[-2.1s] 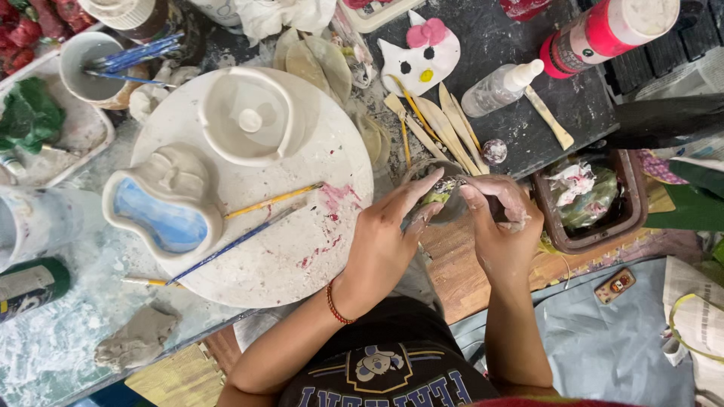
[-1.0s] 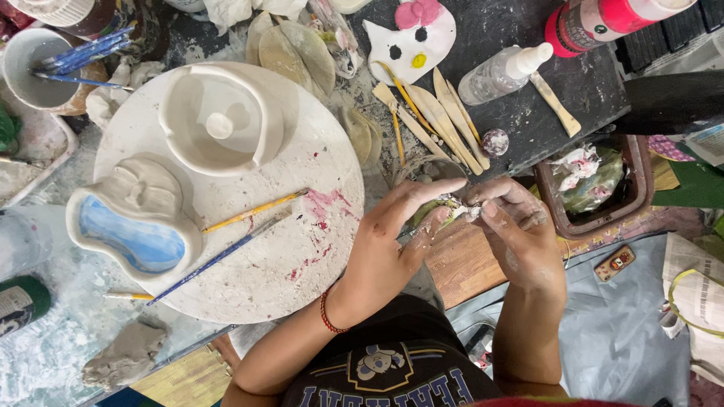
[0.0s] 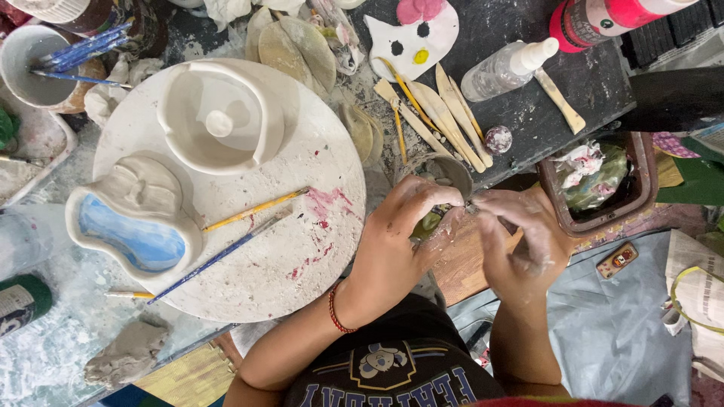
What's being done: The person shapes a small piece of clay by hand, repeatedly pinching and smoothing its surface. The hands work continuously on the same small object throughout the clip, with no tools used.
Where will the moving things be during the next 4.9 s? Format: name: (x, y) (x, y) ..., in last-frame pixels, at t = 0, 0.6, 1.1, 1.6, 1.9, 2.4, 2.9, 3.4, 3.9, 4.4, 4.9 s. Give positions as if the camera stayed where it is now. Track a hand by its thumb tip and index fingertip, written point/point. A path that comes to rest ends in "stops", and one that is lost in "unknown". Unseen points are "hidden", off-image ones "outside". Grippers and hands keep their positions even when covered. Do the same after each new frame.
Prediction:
small yellow-green clay lump in plastic wrap: (431, 219) (425, 224) (423, 225) (422, 222) (421, 223) (423, 225) (425, 221) (415, 219) (415, 215) stops
left hand: (458, 221)/(456, 196) (451, 223)/(450, 202) (452, 225)/(449, 204) (448, 218)/(441, 195) (450, 222)/(445, 202) (454, 222)/(449, 204) (452, 219)/(449, 208) (444, 214)/(436, 193) (443, 210)/(433, 190) stops
right hand: (481, 209)/(488, 206) (472, 208)/(484, 205) (478, 209)/(478, 201) (459, 206)/(465, 199) (467, 209)/(476, 204) (467, 212)/(477, 207) (481, 213)/(481, 208) (460, 210)/(470, 196) (465, 206)/(474, 198) (485, 202)/(492, 195) (454, 207)/(461, 192)

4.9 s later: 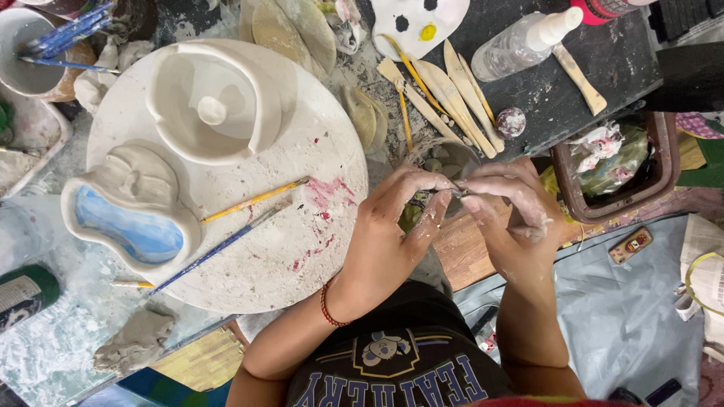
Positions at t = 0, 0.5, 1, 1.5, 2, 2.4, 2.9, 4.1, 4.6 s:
small yellow-green clay lump in plastic wrap: (417, 207) (417, 208) (418, 208) (431, 200) (433, 199) (443, 183) (455, 195) (452, 186) (489, 178)
left hand: (446, 203)/(441, 183) (450, 201)/(443, 184) (447, 200)/(442, 181) (453, 224)/(422, 132) (455, 218)/(411, 127) (451, 203)/(450, 147) (467, 225)/(473, 168) (455, 207)/(462, 151) (494, 192)/(505, 142)
right hand: (462, 200)/(470, 184) (475, 199)/(474, 191) (471, 199)/(475, 190) (499, 180)/(498, 175) (480, 197)/(484, 187) (473, 186)/(479, 177) (484, 199)/(485, 195) (550, 120)/(548, 105) (540, 141)/(547, 127)

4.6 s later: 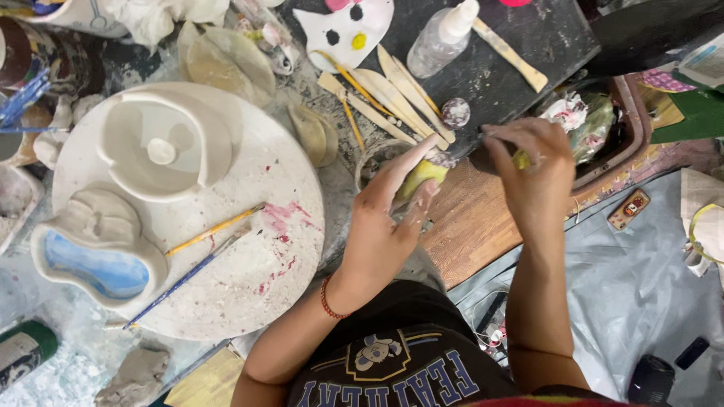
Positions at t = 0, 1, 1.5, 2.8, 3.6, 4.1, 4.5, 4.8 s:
small yellow-green clay lump in plastic wrap: (425, 174) (552, 184) (416, 205) (390, 204) (399, 214) (400, 212) (391, 213) (393, 216)
left hand: (434, 186)/(431, 138) (555, 199)/(562, 161) (422, 221)/(425, 192) (396, 220)/(389, 190) (413, 226)/(413, 181) (413, 227)/(408, 188) (413, 223)/(403, 187) (413, 228)/(406, 196)
right hand: (481, 129)/(484, 115) (581, 183)/(598, 172) (449, 216)/(466, 194) (424, 202)/(435, 183) (409, 198)/(426, 189) (442, 188)/(448, 186) (437, 189)/(437, 178) (446, 183)/(440, 189)

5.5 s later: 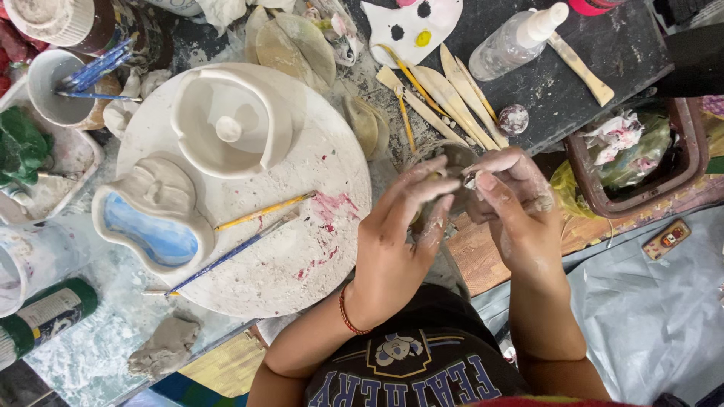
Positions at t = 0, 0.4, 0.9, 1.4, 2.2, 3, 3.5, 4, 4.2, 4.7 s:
small yellow-green clay lump in plastic wrap: (432, 194) (432, 184) (429, 191) (428, 194) (427, 201) (427, 209) (428, 211) (420, 197) (430, 186) (592, 208)
left hand: (444, 214)/(450, 186) (448, 194)/(443, 170) (448, 194)/(436, 172) (445, 194)/(437, 171) (451, 202)/(447, 180) (456, 202)/(455, 180) (452, 205)/(455, 189) (442, 194)/(444, 163) (438, 194)/(440, 160) (597, 221)/(616, 187)
right hand: (488, 178)/(481, 173) (464, 184)/(473, 179) (459, 185)/(464, 170) (461, 184)/(473, 177) (467, 203)/(475, 183) (465, 198)/(478, 187) (479, 196)/(476, 190) (473, 184)/(478, 173) (500, 194)/(507, 185) outside

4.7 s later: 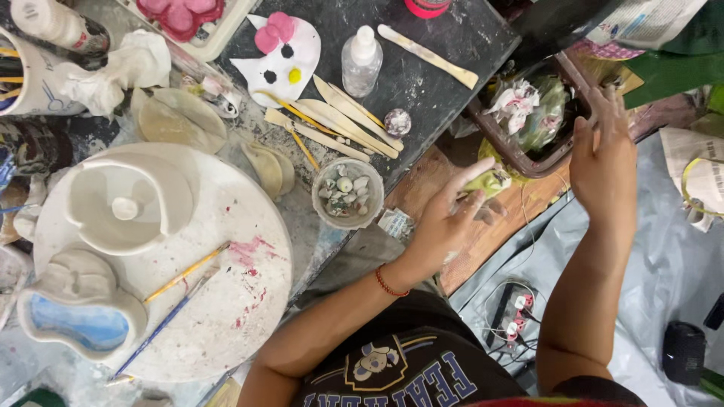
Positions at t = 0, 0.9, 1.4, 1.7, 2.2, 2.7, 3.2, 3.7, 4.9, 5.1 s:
small yellow-green clay lump in plastic wrap: (484, 181) (317, 238) (317, 234) (318, 229) (317, 227) (319, 231) (317, 229) (319, 229) (332, 231) (331, 231)
left hand: (489, 192)/(498, 156) (321, 244)/(326, 227) (325, 236)/(325, 226) (312, 233)/(318, 217) (306, 231)/(316, 217) (323, 235)/(317, 224) (323, 232)/(317, 222) (308, 230)/(314, 218) (331, 230)/(326, 211) (332, 231)/(326, 214)
right hand: (579, 108)/(591, 74) (351, 223)/(352, 210) (346, 213)/(343, 213) (352, 212)/(355, 205) (353, 219)/(352, 209) (356, 225)/(351, 209) (351, 215)/(346, 206) (357, 223)/(359, 208) (368, 231)/(371, 219) (371, 233)/(369, 221)

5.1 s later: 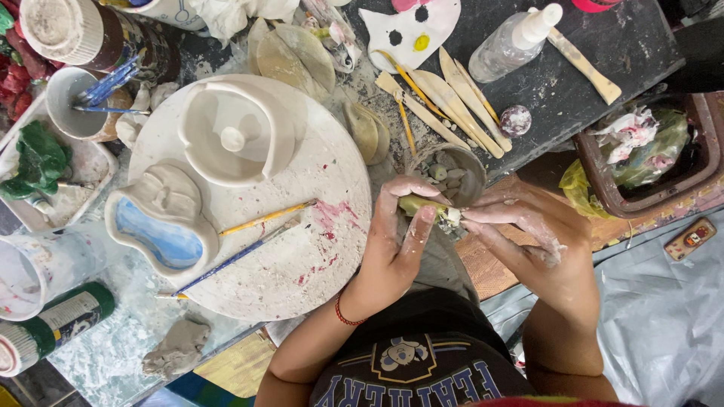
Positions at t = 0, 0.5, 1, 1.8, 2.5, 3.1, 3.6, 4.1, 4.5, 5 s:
small yellow-green clay lump in plastic wrap: (430, 210) (434, 215) (477, 207) (485, 220) (479, 230) (494, 238) (497, 233) (487, 234) (476, 223) (477, 224)
left hand: (432, 210)/(432, 192) (435, 214)/(438, 195) (481, 220)/(481, 203) (488, 233)/(487, 207) (482, 247)/(483, 216) (490, 257)/(497, 225) (495, 253)/(500, 217) (485, 253)/(489, 217) (472, 239)/(484, 206) (458, 235)/(477, 205)
right hand: (469, 224)/(476, 212) (470, 228)/(480, 213) (598, 189)/(610, 174) (525, 235)/(538, 224) (521, 237)/(534, 230) (534, 268)/(545, 252) (532, 263)/(549, 249) (538, 219)/(547, 213) (503, 232)/(527, 221) (506, 222)/(531, 223)

